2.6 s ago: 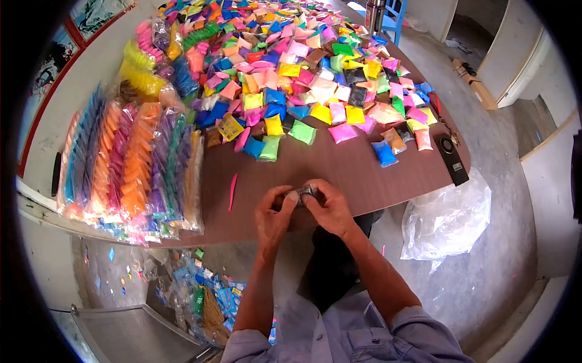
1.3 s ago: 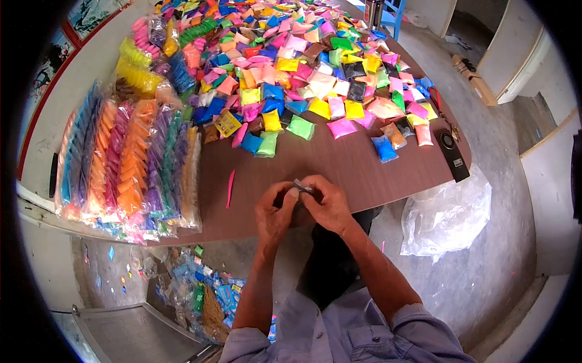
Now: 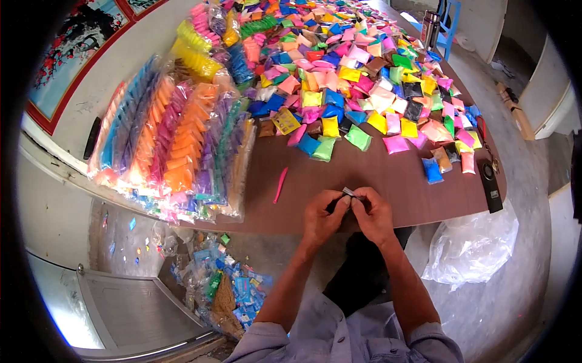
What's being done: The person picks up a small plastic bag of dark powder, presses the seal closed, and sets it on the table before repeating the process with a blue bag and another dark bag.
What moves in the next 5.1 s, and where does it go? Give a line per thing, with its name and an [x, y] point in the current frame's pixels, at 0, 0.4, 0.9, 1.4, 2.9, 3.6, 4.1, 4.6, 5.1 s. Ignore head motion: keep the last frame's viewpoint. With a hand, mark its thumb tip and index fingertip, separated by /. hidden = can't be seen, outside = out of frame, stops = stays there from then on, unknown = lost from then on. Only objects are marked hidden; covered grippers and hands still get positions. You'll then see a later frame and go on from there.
small plastic bag of dark powder: [347, 197] [347, 202] [346, 202] [346, 201] [351, 258] [349, 260] [345, 259] stops
left hand: [345, 200]/[343, 198] [319, 181]/[315, 176] [250, 148]/[239, 143] [261, 144]/[246, 137] [348, 262]/[350, 257] [349, 265]/[348, 261] [342, 267]/[341, 269] [341, 268]/[342, 272] [339, 267]/[340, 262]
right hand: [353, 201]/[353, 196] [356, 200]/[357, 196] [355, 199]/[356, 195] [356, 198]/[357, 195] [357, 259]/[360, 255] [359, 259]/[356, 258] [354, 258]/[352, 256] [355, 257]/[353, 255] [351, 262]/[351, 258]

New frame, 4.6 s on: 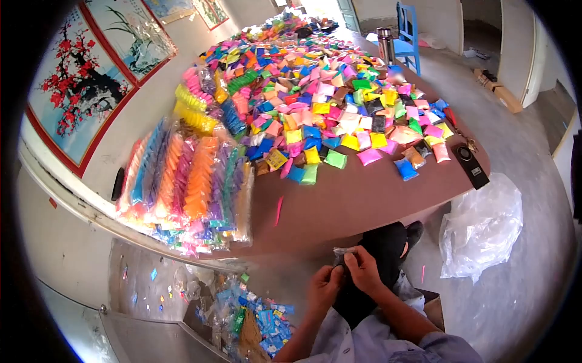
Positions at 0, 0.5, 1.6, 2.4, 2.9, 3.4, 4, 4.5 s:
small plastic bag of dark powder: [340, 257] [338, 259] [334, 267] [334, 264] [336, 261] stops
right hand: [347, 256]/[346, 255] [344, 260]/[344, 257] stops

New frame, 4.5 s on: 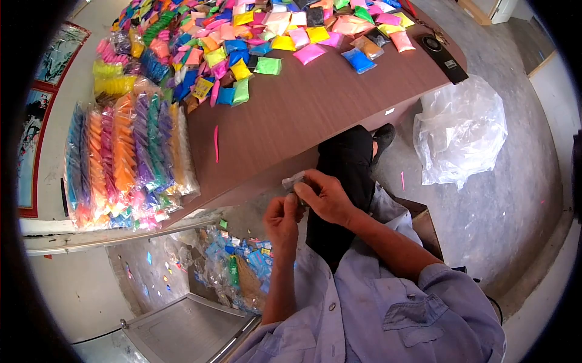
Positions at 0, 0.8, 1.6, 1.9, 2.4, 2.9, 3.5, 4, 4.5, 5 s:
small plastic bag of dark powder: [292, 185] [293, 191] [291, 200] [293, 199] [288, 190] [288, 188] [289, 186] [289, 186] [288, 188] [287, 193]
left hand: [289, 197]/[297, 204] [287, 194]/[293, 195] [280, 196]/[287, 198] [281, 194]/[287, 196] [285, 197]/[293, 203] [290, 197]/[296, 209] [292, 197]/[299, 207] [291, 198]/[298, 203] [286, 198]/[294, 203] [282, 197]/[288, 198]

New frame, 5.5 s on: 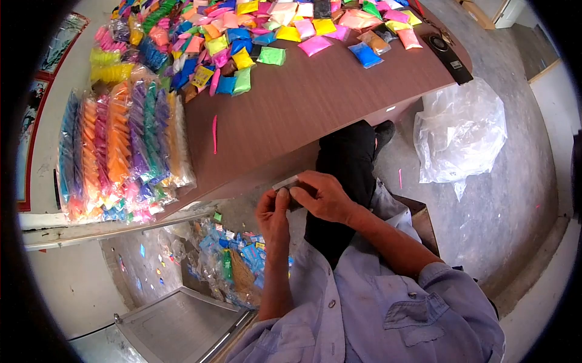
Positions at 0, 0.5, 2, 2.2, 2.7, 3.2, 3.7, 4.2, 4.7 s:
small plastic bag of dark powder: [289, 191] [290, 193] [297, 107] [318, 76] [345, 56] [342, 53] [345, 52] [341, 53] [341, 58]
left hand: [281, 191]/[287, 194] [281, 191]/[286, 190] [295, 108]/[295, 101] [318, 78]/[319, 75] [339, 57]/[336, 60] [337, 51]/[335, 59] [340, 57]/[335, 65] [337, 53]/[330, 67] [336, 53]/[332, 64]
right hand: [295, 191]/[300, 188] [295, 191]/[297, 184] [304, 106]/[302, 102] [330, 72]/[328, 71] [349, 62]/[352, 56] [347, 60]/[345, 61] [350, 57]/[344, 63] [347, 58]/[340, 63] [345, 63]/[342, 69]

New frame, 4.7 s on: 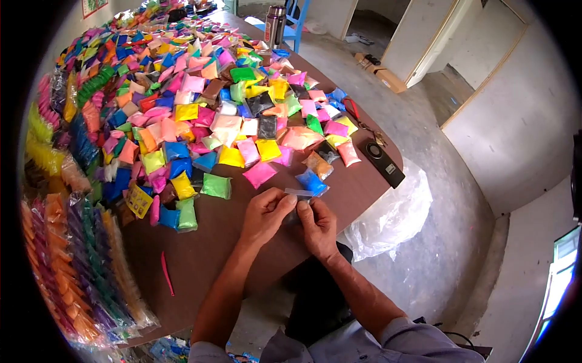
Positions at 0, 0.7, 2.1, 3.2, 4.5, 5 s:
left hand: [293, 197]/[288, 207] [293, 197]/[288, 206] [294, 201]/[288, 205] [300, 207]/[290, 212] [291, 197]/[285, 202] [289, 196]/[284, 199]
right hand: [301, 205]/[296, 208] [301, 205]/[293, 200] [301, 203]/[293, 199] [311, 199]/[302, 198] [302, 201]/[296, 198] [298, 203]/[293, 201]

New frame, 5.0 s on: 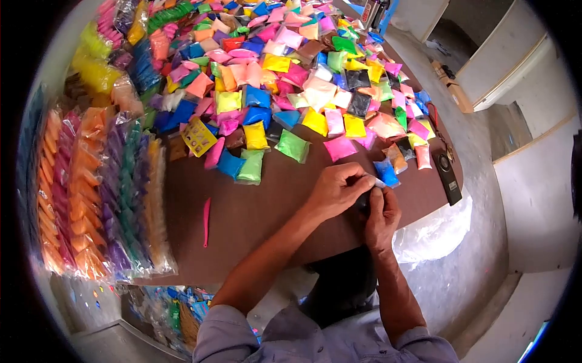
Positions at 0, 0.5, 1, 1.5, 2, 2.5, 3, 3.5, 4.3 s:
left hand: [371, 180]/[364, 182] [373, 183]/[366, 184] [373, 184]/[364, 182] [368, 182]/[360, 186] [369, 176]/[354, 184] [361, 170]/[350, 182] [360, 170]/[355, 174] [360, 176]/[355, 178] [364, 184]/[354, 194]
right hand: [375, 190]/[368, 186] [379, 190]/[371, 184] [379, 190]/[371, 185] [376, 189]/[370, 184] [375, 189]/[374, 187] [380, 190]/[379, 186] [380, 192]/[381, 186] [382, 192]/[380, 186] [380, 189]/[376, 184]

